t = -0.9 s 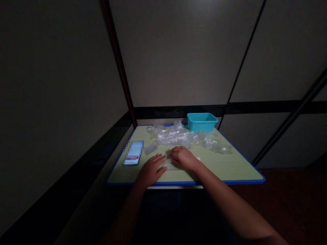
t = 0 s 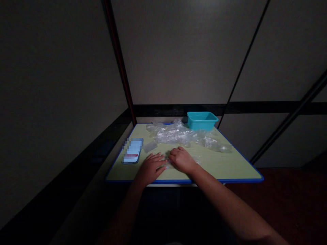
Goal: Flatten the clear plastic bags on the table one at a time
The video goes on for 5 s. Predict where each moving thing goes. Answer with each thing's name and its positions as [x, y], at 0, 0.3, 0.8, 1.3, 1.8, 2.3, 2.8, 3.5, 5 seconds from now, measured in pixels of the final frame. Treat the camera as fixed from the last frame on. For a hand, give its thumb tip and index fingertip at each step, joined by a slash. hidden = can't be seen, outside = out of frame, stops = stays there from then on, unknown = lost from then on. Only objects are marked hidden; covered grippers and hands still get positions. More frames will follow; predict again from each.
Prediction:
right hand: [170, 159]/[171, 160] [170, 159]/[171, 160] [170, 161]/[171, 161] [170, 162]/[171, 163] [170, 163]/[170, 163] [172, 165]/[167, 160] [171, 175]/[171, 159] [187, 166]/[184, 152] [189, 156]/[190, 158]

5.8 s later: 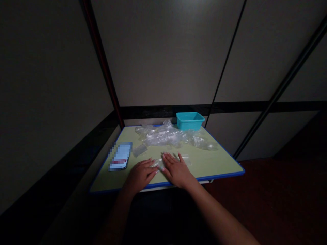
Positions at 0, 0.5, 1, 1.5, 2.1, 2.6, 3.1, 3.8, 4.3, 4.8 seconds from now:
left hand: [155, 172]/[160, 168] [155, 172]/[160, 168] [174, 169]/[171, 155] [189, 162]/[178, 153] [164, 164]/[161, 154] [159, 164]/[156, 154] [189, 163]/[184, 151] [170, 168]/[164, 155] [163, 167]/[159, 155] [161, 168]/[157, 155]
right hand: [162, 169]/[161, 157] [179, 162]/[180, 151] [181, 161]/[181, 150] [183, 163]/[180, 151] [181, 161]/[181, 150] stops

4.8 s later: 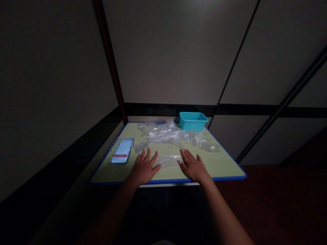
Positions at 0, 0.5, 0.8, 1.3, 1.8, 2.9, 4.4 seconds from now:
left hand: [160, 166]/[157, 153] [181, 167]/[175, 153] [176, 163]/[171, 151] [175, 163]/[172, 151] unknown

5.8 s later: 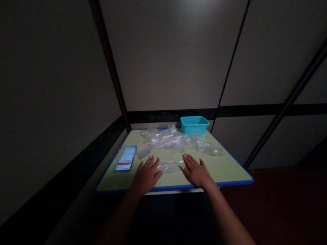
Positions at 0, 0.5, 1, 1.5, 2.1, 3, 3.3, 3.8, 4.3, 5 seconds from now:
left hand: [161, 172]/[160, 160] [159, 171]/[154, 159] [163, 171]/[161, 158] [172, 178]/[168, 161] [169, 174]/[167, 161] [164, 169]/[161, 158] [171, 179]/[169, 162] [172, 178]/[169, 162] [170, 176]/[168, 164] [171, 177]/[168, 165]
right hand: [182, 166]/[184, 155] [182, 167]/[184, 155] [183, 166]/[183, 156] [178, 170]/[177, 157] [179, 168]/[178, 159] [184, 167]/[185, 156] [184, 167]/[186, 156] [184, 168]/[184, 156] [185, 168]/[184, 156] [182, 170]/[181, 159]

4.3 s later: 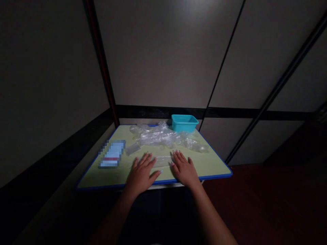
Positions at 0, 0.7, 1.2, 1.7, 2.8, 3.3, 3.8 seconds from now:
left hand: [159, 172]/[157, 160] [160, 172]/[157, 161] [154, 174]/[153, 161] [146, 176]/[146, 163] [144, 173]/[142, 161] [105, 163]/[117, 158] [113, 160]/[129, 159]

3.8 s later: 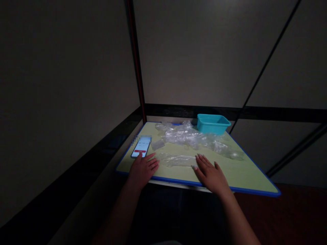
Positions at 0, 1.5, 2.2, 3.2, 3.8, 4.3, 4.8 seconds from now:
left hand: [142, 152]/[155, 154] [148, 158]/[150, 152] [193, 175]/[184, 156] [188, 167]/[182, 157] [187, 167]/[183, 156] [189, 168]/[186, 158] [189, 169]/[189, 160]
right hand: [195, 168]/[196, 157] [171, 168]/[175, 152] [203, 155]/[207, 153] [200, 161]/[205, 159] [202, 158]/[200, 155] unknown

